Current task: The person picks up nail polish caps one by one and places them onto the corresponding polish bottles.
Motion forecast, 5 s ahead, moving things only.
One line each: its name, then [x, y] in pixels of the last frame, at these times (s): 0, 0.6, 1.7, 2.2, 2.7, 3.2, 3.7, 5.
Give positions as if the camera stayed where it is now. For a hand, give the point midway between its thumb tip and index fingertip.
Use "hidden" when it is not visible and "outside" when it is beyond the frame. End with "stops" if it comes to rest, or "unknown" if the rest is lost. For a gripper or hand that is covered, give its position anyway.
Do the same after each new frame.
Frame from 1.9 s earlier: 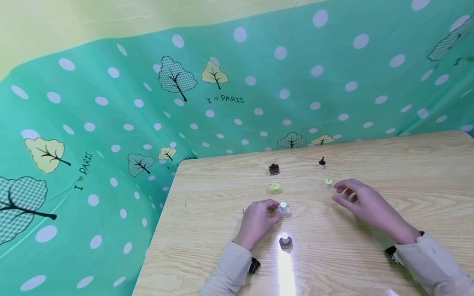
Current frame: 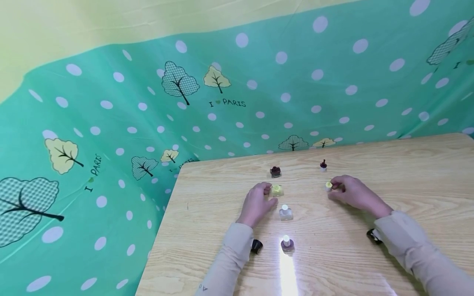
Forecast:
yellow nail polish bottle: [277, 191] [278, 191] [270, 191] [271, 195] [277, 198] [278, 200] [283, 201] [288, 205]
white cap with yellow brush: [329, 187] [329, 188] [327, 186] [317, 191] [310, 196] [307, 199] [301, 200] [302, 201]
left hand: [272, 194] [275, 193] [267, 193] [271, 197] [276, 201] [278, 203] [283, 204] [290, 206]
right hand: [328, 190] [326, 192] [325, 190] [316, 195] [309, 200] [305, 204] [299, 205] [307, 204]

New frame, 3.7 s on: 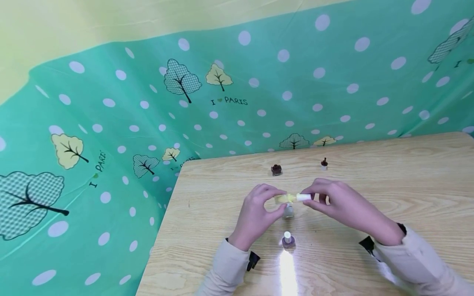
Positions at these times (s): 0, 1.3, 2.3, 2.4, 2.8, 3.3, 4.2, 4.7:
left hand: [284, 202] [292, 203] [288, 203] [288, 203] [290, 203] [290, 204] [294, 206] [290, 204]

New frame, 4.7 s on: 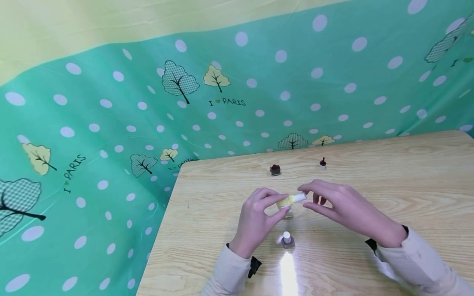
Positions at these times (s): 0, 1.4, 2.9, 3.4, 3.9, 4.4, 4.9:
yellow nail polish bottle: [285, 201] [283, 200] [285, 202] [285, 201] [285, 199] [281, 194] [276, 190]
white cap with yellow brush: [299, 197] [297, 198] [298, 199] [297, 198] [298, 195] [291, 188] [282, 185]
left hand: [287, 204] [286, 203] [287, 203] [288, 203] [288, 201] [281, 195] [275, 191]
right hand: [302, 201] [302, 202] [300, 202] [300, 201] [299, 199] [301, 195] [309, 193]

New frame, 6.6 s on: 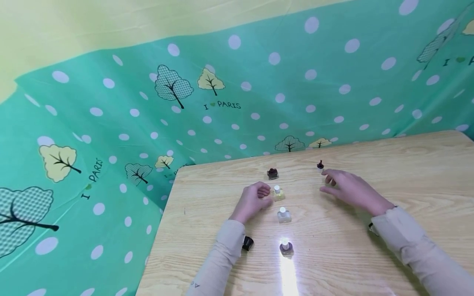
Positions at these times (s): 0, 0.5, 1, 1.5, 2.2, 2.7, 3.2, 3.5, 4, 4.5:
dark red nail polish bottle: [273, 173] [273, 173] [273, 173] [271, 173] [270, 174] [266, 175] [262, 180] [262, 183] [264, 192] [266, 198]
white cap with dark red brush: [320, 168] [320, 168] [321, 168] [320, 166] [320, 168] [321, 171] [319, 174] [320, 177] [317, 184] [307, 193]
left hand: [270, 196] [265, 186] [266, 180] [269, 175] [266, 176] [264, 178] [260, 181] [260, 185] [264, 193] [266, 199]
right hand: [321, 182] [321, 176] [319, 173] [316, 173] [316, 176] [318, 178] [317, 180] [317, 180] [314, 184] [306, 193]

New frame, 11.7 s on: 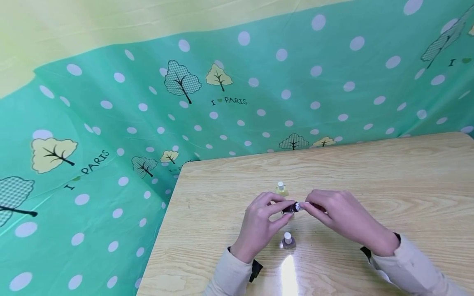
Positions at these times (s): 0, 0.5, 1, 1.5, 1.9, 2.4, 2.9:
dark red nail polish bottle: [290, 208] [287, 207] [288, 207] [286, 204] [285, 201] [282, 197] [280, 189]
white cap with dark red brush: [301, 206] [300, 205] [300, 205] [299, 203] [298, 200] [293, 195] [290, 185]
left hand: [291, 210] [289, 209] [290, 209] [289, 207] [288, 204] [284, 199] [280, 189]
right hand: [303, 210] [300, 210] [300, 211] [300, 209] [296, 204] [292, 199] [290, 189]

